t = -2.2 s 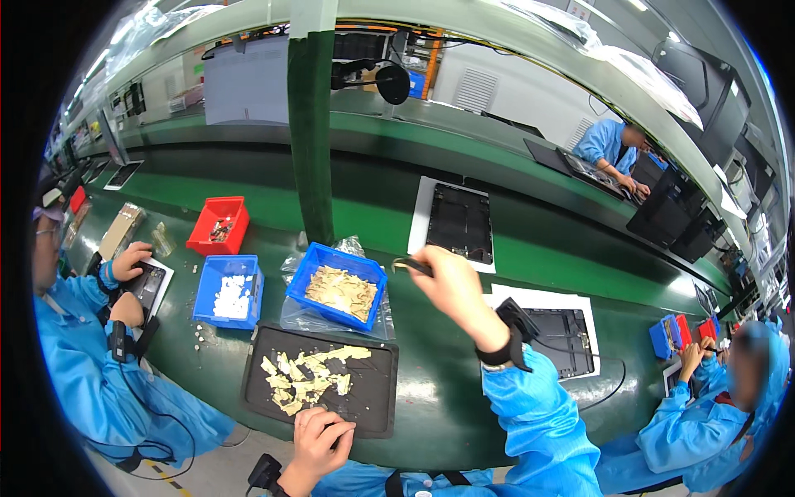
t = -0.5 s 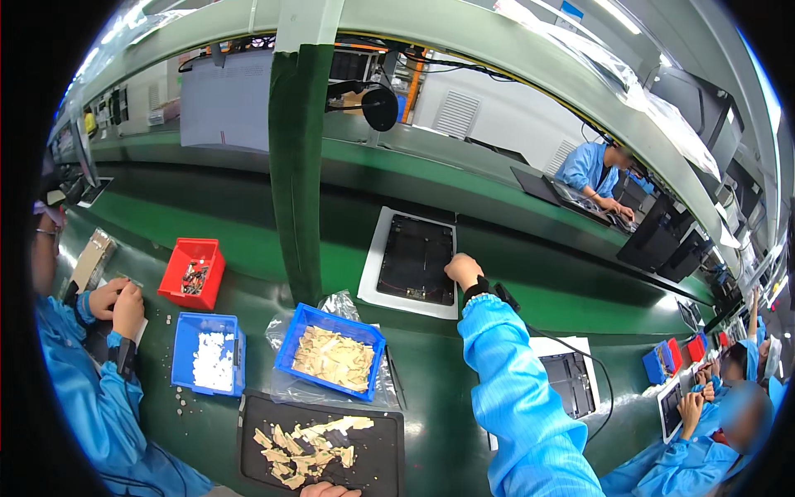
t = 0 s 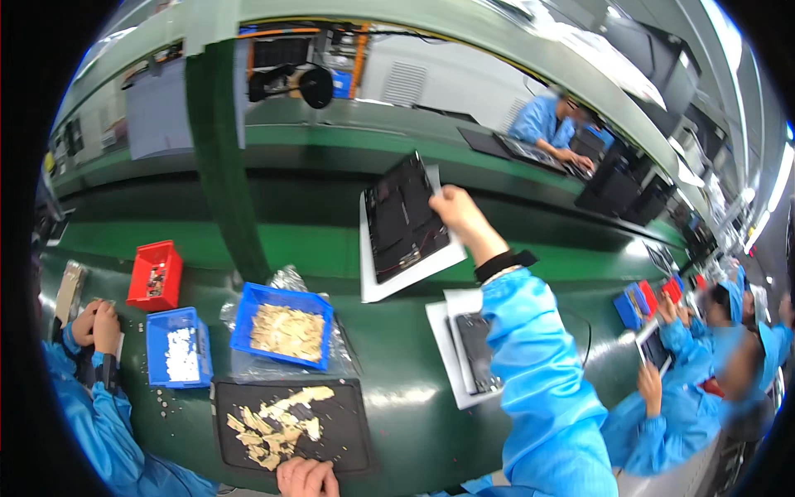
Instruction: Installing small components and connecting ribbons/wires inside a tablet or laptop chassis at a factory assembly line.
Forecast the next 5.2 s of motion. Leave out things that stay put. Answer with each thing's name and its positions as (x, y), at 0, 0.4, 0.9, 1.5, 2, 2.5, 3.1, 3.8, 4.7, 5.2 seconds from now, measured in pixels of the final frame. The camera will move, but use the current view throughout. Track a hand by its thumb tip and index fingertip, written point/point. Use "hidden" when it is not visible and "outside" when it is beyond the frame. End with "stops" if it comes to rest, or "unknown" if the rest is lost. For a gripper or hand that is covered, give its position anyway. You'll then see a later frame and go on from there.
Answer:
black tablet chassis: (404, 221) (597, 298) (557, 473) (548, 491) (459, 437) (451, 444) (450, 440) (452, 440) (446, 450) (446, 450)
white foam sheet: (376, 280) (545, 230) (560, 446) (558, 475) (471, 488) (453, 395) (457, 393) (446, 393) (486, 413) (486, 413)
left hand: (326, 469)/(327, 463) (447, 474)/(454, 458) (471, 377)/(493, 359) (465, 389)/(468, 365) outside/(395, 478) (412, 410)/(410, 407) (396, 429)/(395, 422) (369, 456)/(371, 443) (275, 398)/(277, 393) (274, 396)/(266, 374)
right hand: (430, 200)/(434, 199) (680, 316)/(680, 299) (598, 440)/(597, 434) (584, 445)/(581, 441) (469, 391)/(461, 384) (476, 413)/(478, 397) (472, 437)/(475, 415) (518, 434)/(519, 419) (402, 461)/(393, 456) (347, 429)/(327, 401)

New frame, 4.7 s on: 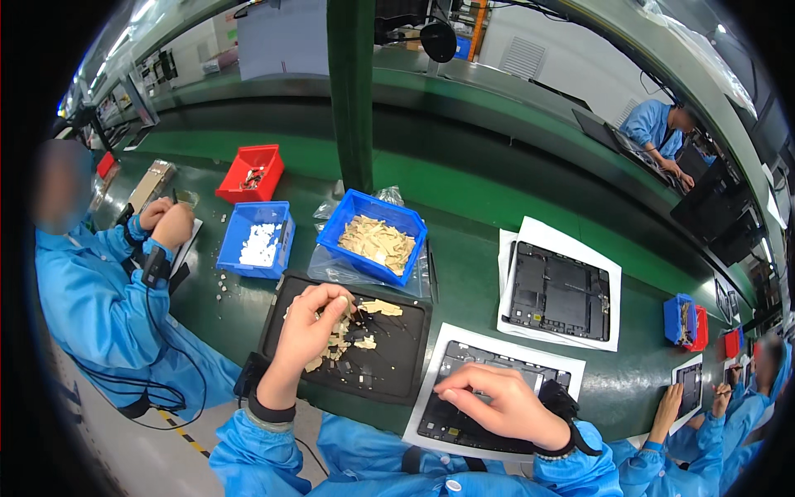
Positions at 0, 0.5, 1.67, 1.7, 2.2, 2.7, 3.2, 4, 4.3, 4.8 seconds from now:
small orange flex ribbon: (349, 309) (357, 306) (397, 359) (398, 355) (405, 338) (409, 323) (429, 294) (412, 320) (409, 313) (404, 312)
left hand: (345, 304)/(349, 301) (346, 300)/(346, 277) (390, 364)/(390, 360) (390, 364)/(389, 359) (387, 350)/(394, 336) (403, 328)/(404, 322) (361, 240)/(367, 227) (391, 331)/(403, 312) (400, 328)/(404, 311) (395, 316)/(394, 284)
right hand: (449, 398)/(442, 391) (407, 351)/(399, 317) (400, 358)/(403, 356) (400, 357)/(404, 354) (415, 350)/(414, 341) (411, 336)/(414, 327) (444, 301)/(446, 296) (419, 315)/(414, 327) (411, 316)/(408, 323) (440, 265)/(446, 265)

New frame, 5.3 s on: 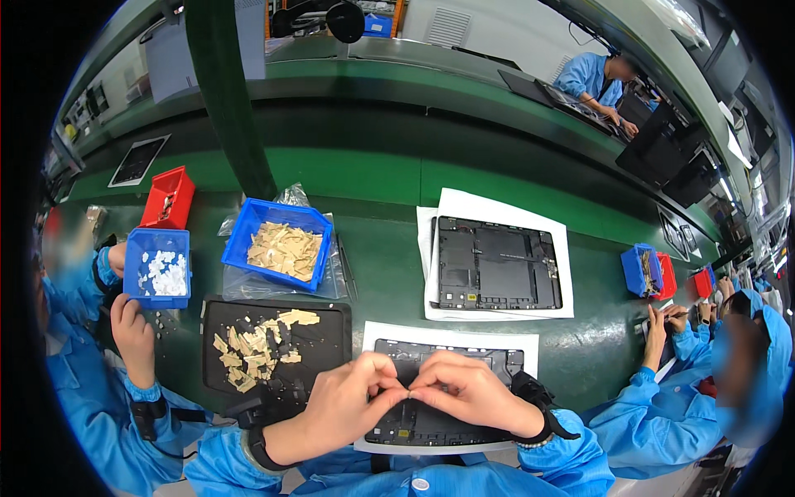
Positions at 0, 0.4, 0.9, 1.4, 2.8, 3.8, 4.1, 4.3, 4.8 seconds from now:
small orange flex ribbon: (409, 393) (427, 365) (423, 358) (417, 359) (406, 352) stops
left hand: (401, 393)/(381, 373) (406, 396)/(412, 378) (392, 374)/(388, 344) (406, 378)/(402, 370) (390, 384)/(391, 362) (389, 380)/(395, 360) (390, 382)/(398, 359) (390, 380)/(397, 359) (381, 381)/(395, 357)
right hand: (419, 395)/(413, 383) (435, 363)/(435, 365) (435, 355)/(435, 359) (425, 357)/(425, 360) (416, 354)/(419, 354) (415, 357)/(419, 355) (413, 358)/(420, 356) (414, 358)/(420, 351) (433, 369)/(413, 354)

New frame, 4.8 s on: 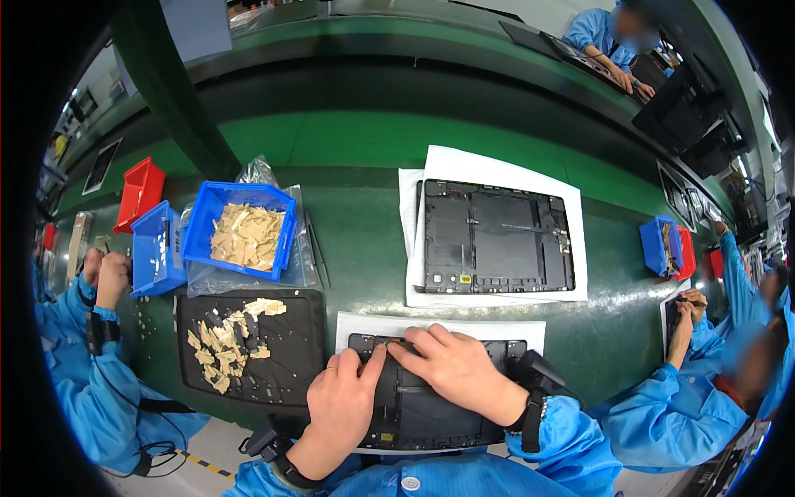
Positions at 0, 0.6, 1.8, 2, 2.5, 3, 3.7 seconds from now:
black tablet chassis: (432, 398) (432, 398) (432, 398) (432, 398) (436, 414) (374, 148) (311, 109)
white foam sheet: (478, 329) (478, 329) (478, 329) (478, 329) (520, 339) (400, 45) (379, 100)
left hand: (363, 377)/(377, 350) (373, 381)/(391, 345) (381, 385)/(378, 378) (372, 395)/(371, 386) (378, 356)/(373, 345) (227, 42)/(219, 32) (406, 216)/(394, 210)
right hand: (421, 362)/(397, 347) (438, 351)/(424, 347) (389, 342)/(396, 335) (384, 344)/(394, 336) (415, 364)/(425, 347) (514, 190)/(497, 169) (549, 188)/(550, 182)

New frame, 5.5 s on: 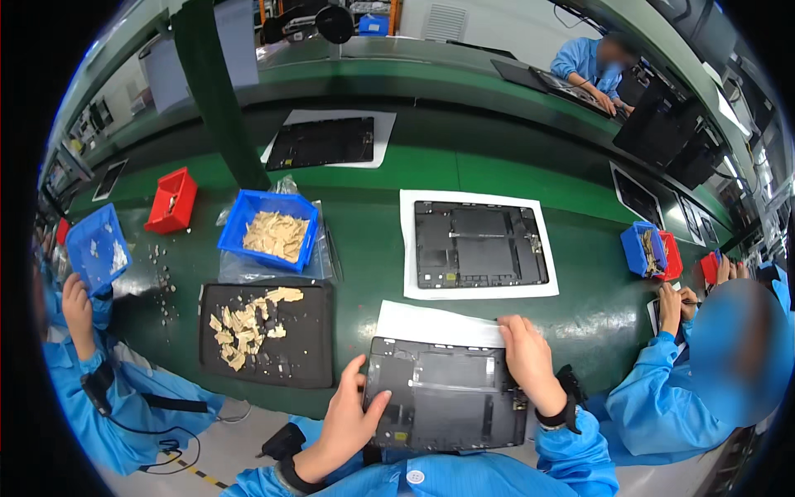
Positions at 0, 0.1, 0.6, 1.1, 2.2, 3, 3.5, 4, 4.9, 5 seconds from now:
black tablet chassis: (447, 394) (438, 387) (439, 391) (428, 392) stops
white foam sheet: (437, 324) (432, 318) (407, 312) (410, 316) (480, 330) stops
small orange flex ribbon: hidden hidden hidden hidden (379, 366) (370, 357) (369, 346) (338, 312) (332, 319) (328, 320)
left hand: (386, 398)/(363, 360) (387, 397)/(365, 359) (412, 359)/(405, 348) (265, 335)/(253, 327) (372, 368)/(380, 361) (352, 370)/(357, 350) (360, 357)/(359, 345) (312, 310)/(312, 304) (320, 328)/(318, 319) (318, 336)/(318, 319)
right hand: (510, 327)/(509, 317) (497, 325)/(501, 309) (426, 341)/(428, 336) (425, 342)/(428, 337) (384, 378)/(386, 378) (380, 366)/(377, 357) (375, 356)/(372, 348) (355, 324)/(354, 317) (341, 321)/(341, 328) (341, 318)/(336, 332)

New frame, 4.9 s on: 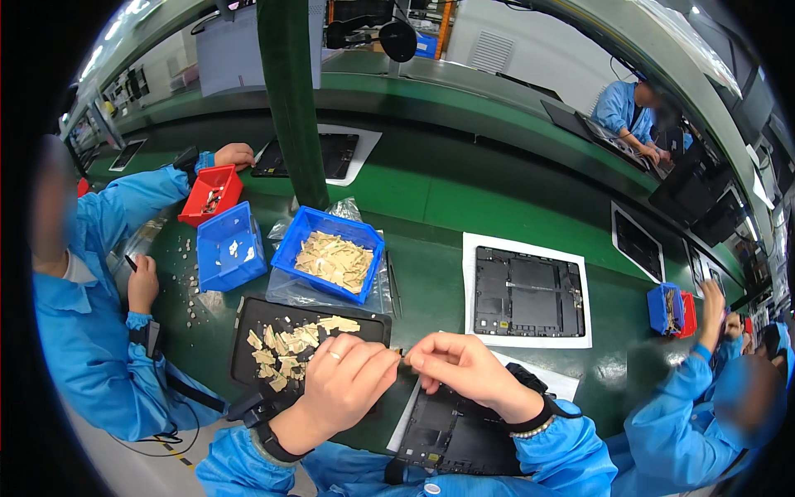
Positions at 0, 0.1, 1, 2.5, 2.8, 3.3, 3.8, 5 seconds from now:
small orange flex ribbon: (402, 357) (399, 358) (335, 329) (452, 382) stops
left hand: (387, 364)/(390, 357) (385, 372)/(390, 357) (336, 338)/(321, 314) (425, 399)/(431, 388) (427, 397)/(433, 385) (426, 397)/(433, 386) (422, 402)/(438, 384) (424, 409)/(440, 381)
right hand: (412, 360)/(408, 365) (415, 359)/(404, 369) (373, 265)/(379, 263) (460, 382)/(469, 386) (460, 382)/(469, 386) (460, 382)/(469, 386) (458, 384)/(466, 386) (468, 381)/(471, 377)

